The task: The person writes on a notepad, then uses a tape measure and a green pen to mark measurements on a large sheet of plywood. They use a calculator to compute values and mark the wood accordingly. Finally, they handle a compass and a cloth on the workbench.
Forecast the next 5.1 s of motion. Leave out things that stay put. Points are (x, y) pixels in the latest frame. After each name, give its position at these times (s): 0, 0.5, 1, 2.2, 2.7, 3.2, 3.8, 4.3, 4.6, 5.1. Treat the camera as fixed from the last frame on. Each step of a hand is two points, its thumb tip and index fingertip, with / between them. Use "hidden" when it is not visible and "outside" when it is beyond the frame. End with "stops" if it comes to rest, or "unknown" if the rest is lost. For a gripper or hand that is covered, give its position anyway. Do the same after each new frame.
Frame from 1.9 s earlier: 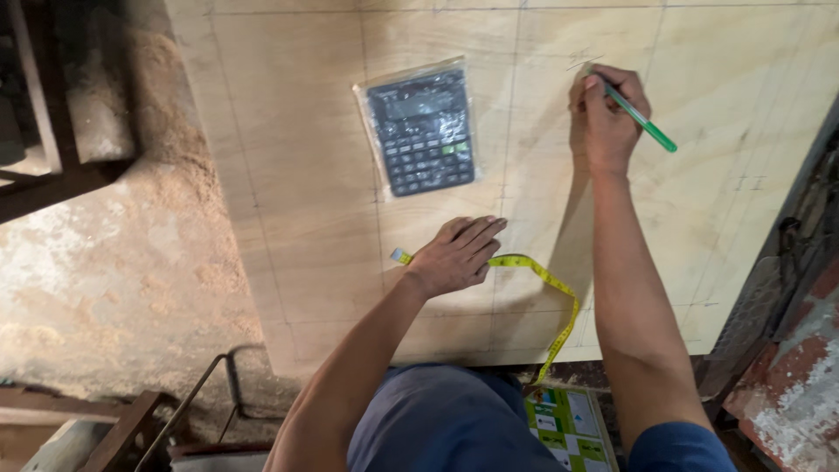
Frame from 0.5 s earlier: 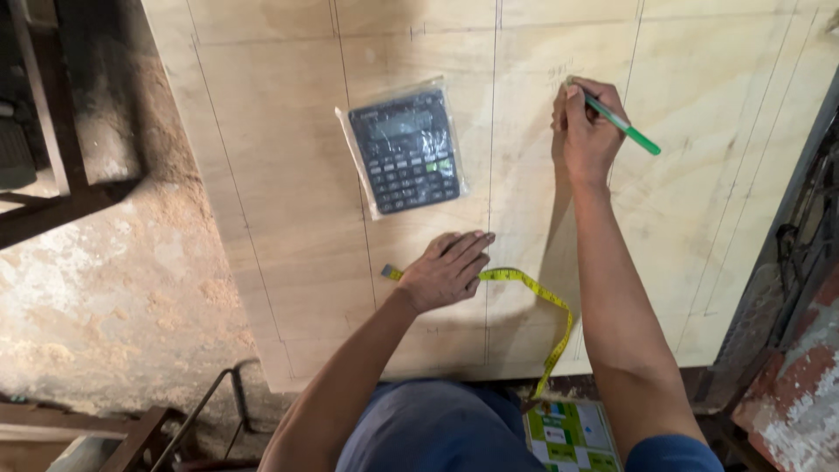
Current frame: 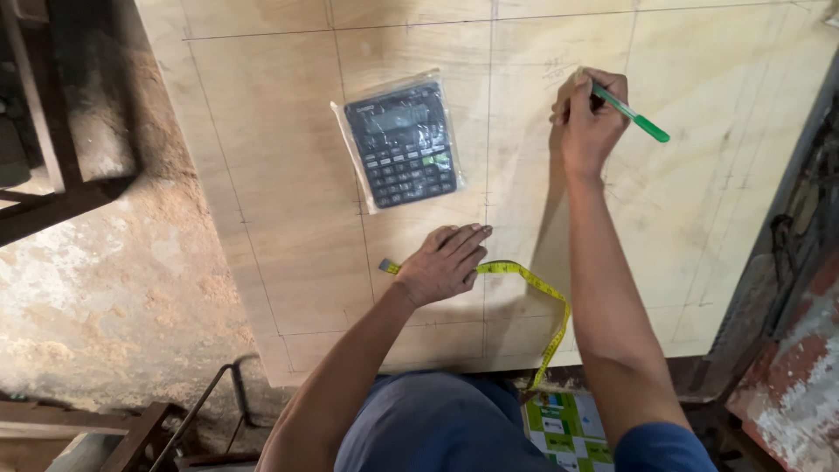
green pen: (627, 110) (611, 115) (612, 124) (536, 258) outside outside outside outside outside outside
plastic-wrapped calculator: (400, 144) (400, 144) (400, 144) (435, 256) outside outside outside outside outside outside
yellow tape measure: (532, 278) (532, 278) (532, 278) (520, 302) (293, 455) outside outside outside outside outside
left hand: (473, 273)/(478, 250) (474, 268)/(479, 249) (473, 274)/(479, 248) (454, 305)/(455, 292) (188, 469)/(196, 458) outside outside outside outside outside
right hand: (574, 82)/(575, 86) (564, 82)/(566, 83) (554, 92)/(553, 90) (474, 248)/(472, 234) outside outside outside outside outside outside

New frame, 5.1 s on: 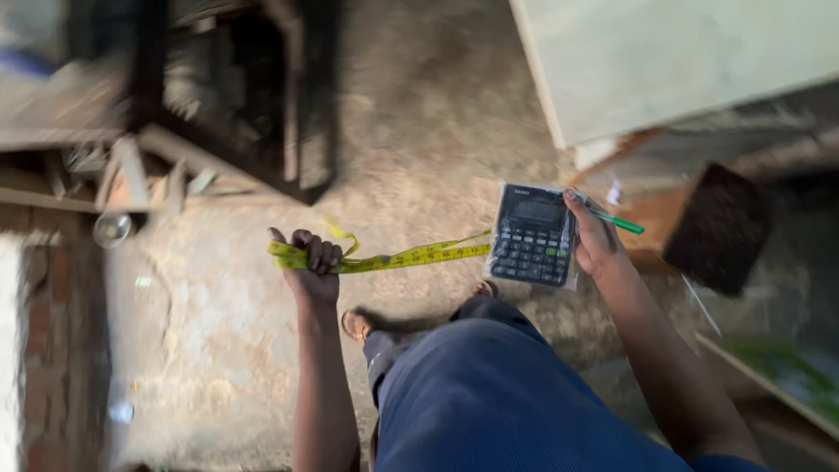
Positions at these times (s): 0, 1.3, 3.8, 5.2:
green pen: (610, 218) outside outside (615, 291)
plastic-wrapped calculator: (532, 236) (612, 67) hidden hidden
yellow tape measure: (378, 260) (541, 141) hidden hidden
left hand: (266, 237)/(305, 246) (543, 142)/(537, 137) outside (534, 163)/(531, 173)
right hand: (568, 196)/(558, 199) (604, 12)/(601, 27) outside (600, 251)/(596, 245)

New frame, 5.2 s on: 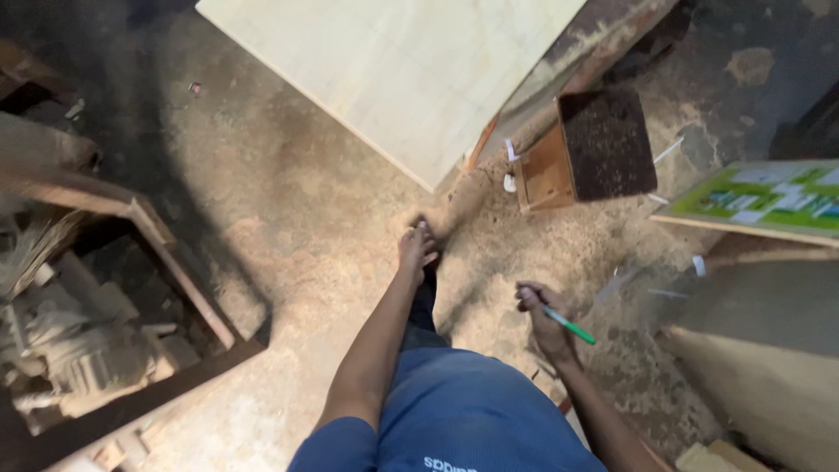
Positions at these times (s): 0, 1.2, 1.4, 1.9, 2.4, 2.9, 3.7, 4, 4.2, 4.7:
green pen: (561, 320) (478, 137) (468, 134) (571, 48) (568, 51) (588, 34) (617, 9) (587, 34) (536, 77) (498, 105)
large plywood sheet: (400, 66) (355, 40) (397, 27) (456, 38) (480, 64) stops
left hand: (424, 223)/(428, 228) (221, 133)/(200, 131) (228, 68)/(213, 65) (490, 32)/(479, 15) (497, 30)/(483, 11) (494, 34)/(483, 10) (494, 33)/(483, 10) (492, 37)/(479, 22) (475, 58)/(468, 39) (422, 124)/(383, 113)
right hand: (526, 291)/(520, 283) (462, 136)/(465, 115) (451, 132)/(452, 113) (543, 39)/(532, 48) (541, 53)/(542, 48) (559, 36)/(559, 35) (588, 8)/(588, 11) (562, 33)/(558, 35) (514, 74)/(511, 75) (473, 104)/(472, 102)

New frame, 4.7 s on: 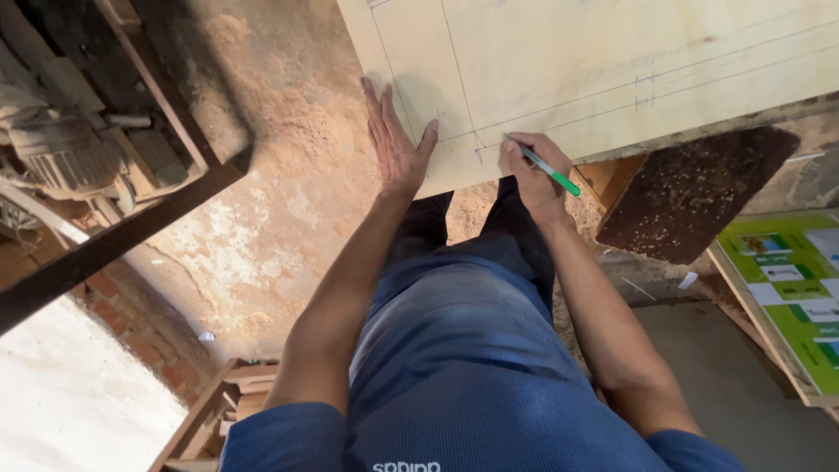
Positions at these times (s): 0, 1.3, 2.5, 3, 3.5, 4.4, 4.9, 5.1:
green pen: (544, 167) (636, 134) outside hidden hidden hidden hidden hidden
left hand: (435, 124)/(383, 85) (665, 101)/(673, 94) outside outside outside outside outside outside
right hand: (514, 143)/(517, 135) (634, 161)/(621, 174) outside unknown

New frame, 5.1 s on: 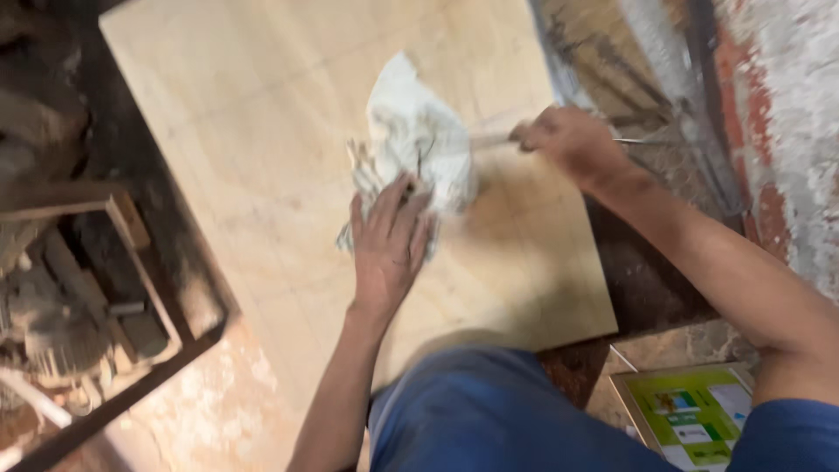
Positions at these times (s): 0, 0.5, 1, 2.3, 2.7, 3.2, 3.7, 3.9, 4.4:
white striped cloth: (409, 151) (385, 186) (384, 206) stops
large dark spring compass: (511, 136) (450, 244) (453, 259) (356, 308) (371, 321) (397, 319) (408, 321) (410, 333) (414, 323)
silver spring compass: (543, 136) (425, 221) (432, 217) (379, 276) stops
left hand: (431, 225)/(424, 200) (421, 223)/(412, 200) (419, 241)/(411, 236) (348, 311)/(380, 329) (362, 315)/(394, 330) (382, 316)/(411, 336) (393, 322)/(419, 343) (395, 329)/(422, 350) (404, 326)/(428, 346)
right hand: (530, 141)/(537, 139) (453, 286)/(441, 274) (436, 307)/(447, 292) (469, 358)/(448, 311) (471, 371)/(456, 312) (492, 386)/(482, 327) (496, 411)/(495, 358) (498, 408)/(495, 356) (506, 414)/(503, 366)

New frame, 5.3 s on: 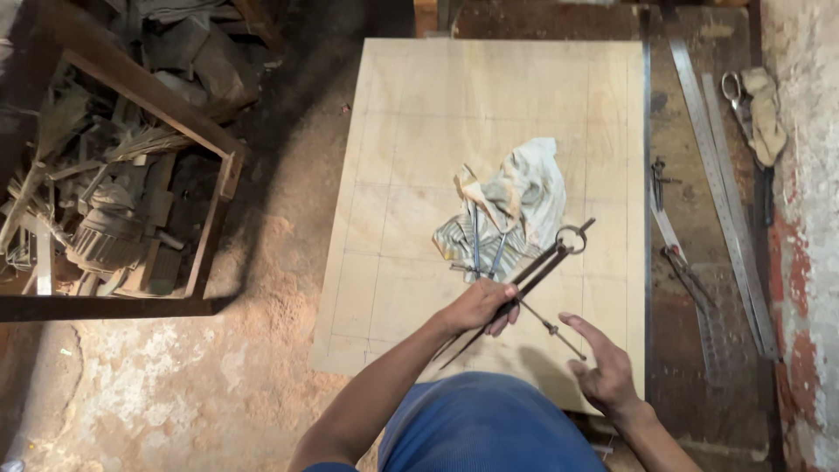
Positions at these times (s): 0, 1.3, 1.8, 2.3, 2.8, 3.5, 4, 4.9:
large dark spring compass: (522, 288) (533, 286) (542, 298) (544, 298) (548, 300) (538, 292) (534, 290) (527, 295)
left hand: (513, 281)/(508, 319) (528, 285)/(518, 323) (536, 294)/(521, 329) (538, 295)/(522, 328) (542, 297)/(526, 331) (535, 289)/(522, 324) (532, 292)/(520, 326) (521, 293)/(511, 327)
right hand: (568, 362)/(578, 322) (586, 361)/(576, 322) (583, 369)/(580, 325) (585, 367)/(589, 321) (579, 368)/(581, 326) (569, 376)/(572, 331) (574, 370)/(566, 327) (578, 370)/(560, 322)

